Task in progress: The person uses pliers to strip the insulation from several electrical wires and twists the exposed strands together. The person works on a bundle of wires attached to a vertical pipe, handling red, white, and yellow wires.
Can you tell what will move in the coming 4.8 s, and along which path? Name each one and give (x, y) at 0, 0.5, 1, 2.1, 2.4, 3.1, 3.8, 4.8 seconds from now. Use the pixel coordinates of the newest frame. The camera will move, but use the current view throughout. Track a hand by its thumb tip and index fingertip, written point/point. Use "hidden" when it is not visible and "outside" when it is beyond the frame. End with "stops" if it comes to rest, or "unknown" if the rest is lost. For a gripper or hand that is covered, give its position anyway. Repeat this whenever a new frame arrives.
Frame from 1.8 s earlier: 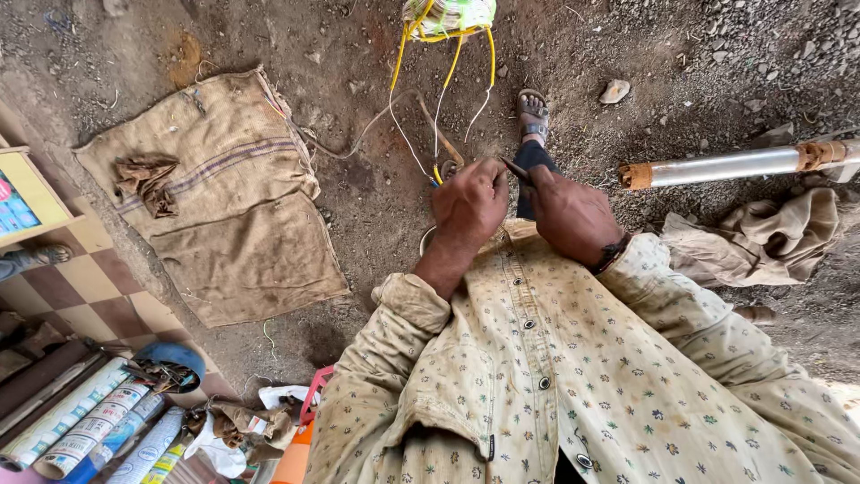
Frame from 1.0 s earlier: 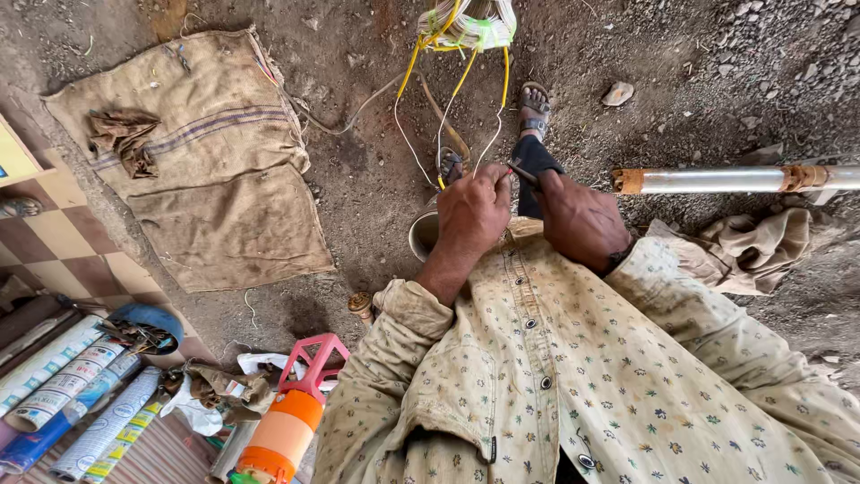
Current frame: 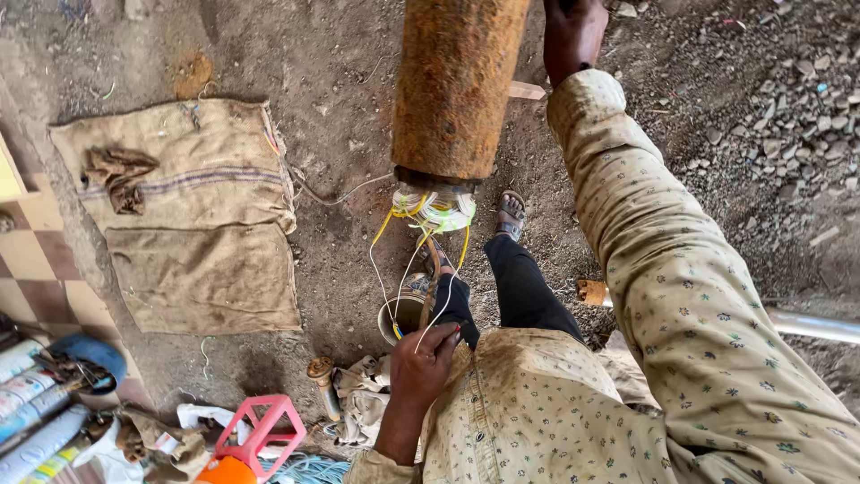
bundle of white, yellow and red wires: (403, 285) (403, 294) (401, 301) (377, 253) (353, 259) (362, 233) (365, 239) (366, 242)
left hand: (456, 337)/(454, 326) (474, 359)/(466, 351) (451, 390)/(448, 381) (404, 335)/(405, 327) (391, 316)/(391, 308) (395, 262)/(393, 250) (397, 263)/(395, 247) (403, 268)/(402, 256)

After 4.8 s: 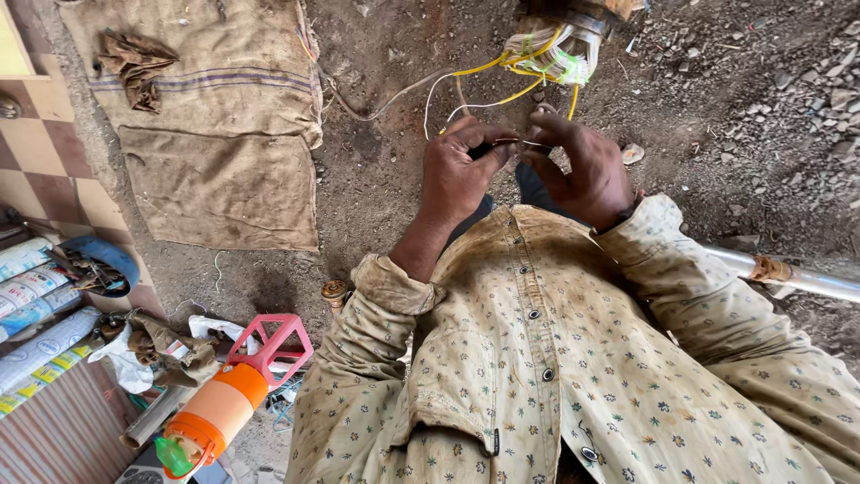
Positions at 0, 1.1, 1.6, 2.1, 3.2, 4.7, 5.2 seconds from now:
pliers with orange handles: hidden hidden hidden hidden (517, 207) (512, 228) (509, 228)
bundle of white, yellow and red wires: (481, 110) (476, 110) (471, 121) (467, 122) (471, 124) (467, 135) (458, 142)
left hand: (512, 148)/(515, 135) (497, 179)/(501, 165) (500, 196)/(508, 179) (506, 189)/(509, 174) (492, 188)/(495, 175) (477, 213)/(476, 207) (473, 212)/(474, 207)
right hand: (530, 150)/(536, 125) outside unknown

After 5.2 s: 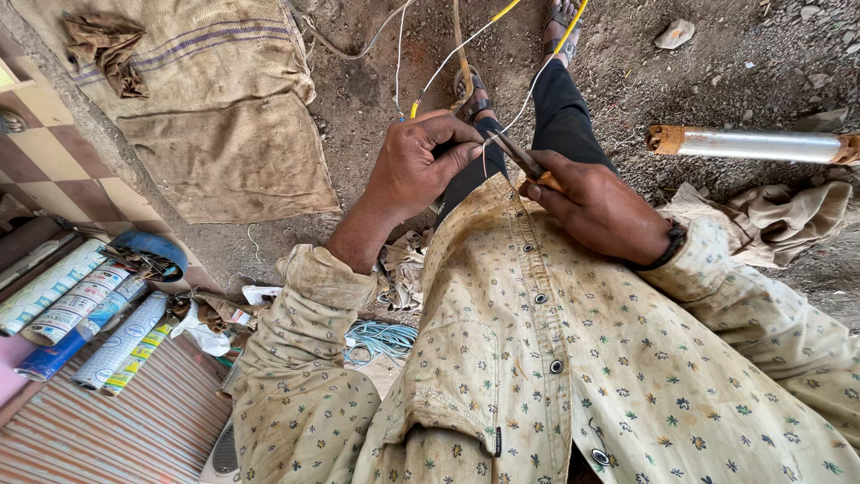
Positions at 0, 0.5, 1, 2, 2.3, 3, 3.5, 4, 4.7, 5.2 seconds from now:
pliers with orange handles: (525, 161) (570, 154) (520, 117) (523, 151) (520, 153) (514, 149) (494, 131) (502, 124) (518, 135) (520, 144)
bundle of white, yellow and red wires: (446, 65) (442, 75) (452, 72) (449, 69) (447, 74) (444, 54) (436, 40) (469, 32) (460, 44) (468, 47)
left hand: (479, 151)/(480, 145) (478, 153)/(477, 149) (493, 153)/(492, 146) (491, 144)/(488, 145) (478, 151)/(482, 144) (483, 150)/(476, 134) (474, 124)/(477, 104) (480, 119)/(482, 116) (484, 133)/(481, 123) (479, 143)/(479, 131)
right hand: (530, 195)/(530, 174) (542, 164)/(557, 159) (513, 139)/(524, 119) (524, 180)/(534, 171) (519, 181)/(534, 171) (526, 182)/(532, 175) (512, 154)/(510, 137) (508, 153)/(523, 142) (521, 168)/(530, 160) (519, 174)/(526, 166)

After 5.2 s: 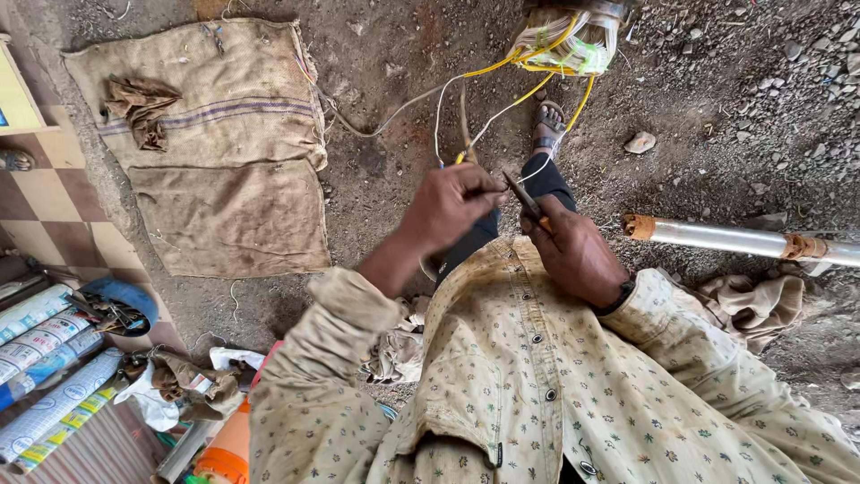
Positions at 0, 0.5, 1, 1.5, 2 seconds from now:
left hand: (493, 199)/(493, 190) (502, 199)/(498, 198) (500, 193)/(492, 195) (514, 198)/(517, 187) (516, 203)/(518, 199)

